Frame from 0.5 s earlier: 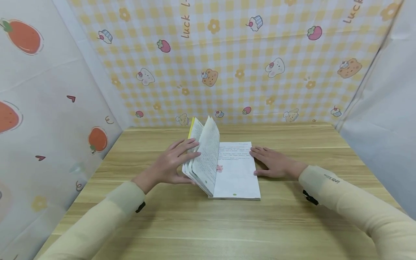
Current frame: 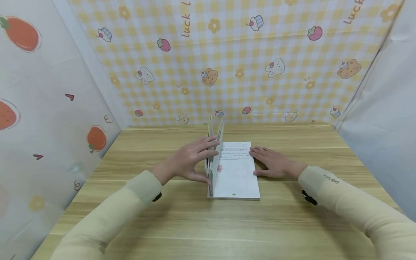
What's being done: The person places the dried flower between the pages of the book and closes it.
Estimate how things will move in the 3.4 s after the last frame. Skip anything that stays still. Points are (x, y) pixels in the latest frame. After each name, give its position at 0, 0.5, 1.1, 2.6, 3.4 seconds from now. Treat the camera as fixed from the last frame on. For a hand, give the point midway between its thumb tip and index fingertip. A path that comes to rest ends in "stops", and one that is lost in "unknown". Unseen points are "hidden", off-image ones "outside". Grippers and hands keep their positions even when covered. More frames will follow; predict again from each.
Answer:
left hand: (211, 171) (231, 173) (236, 180) (223, 182) (224, 183)

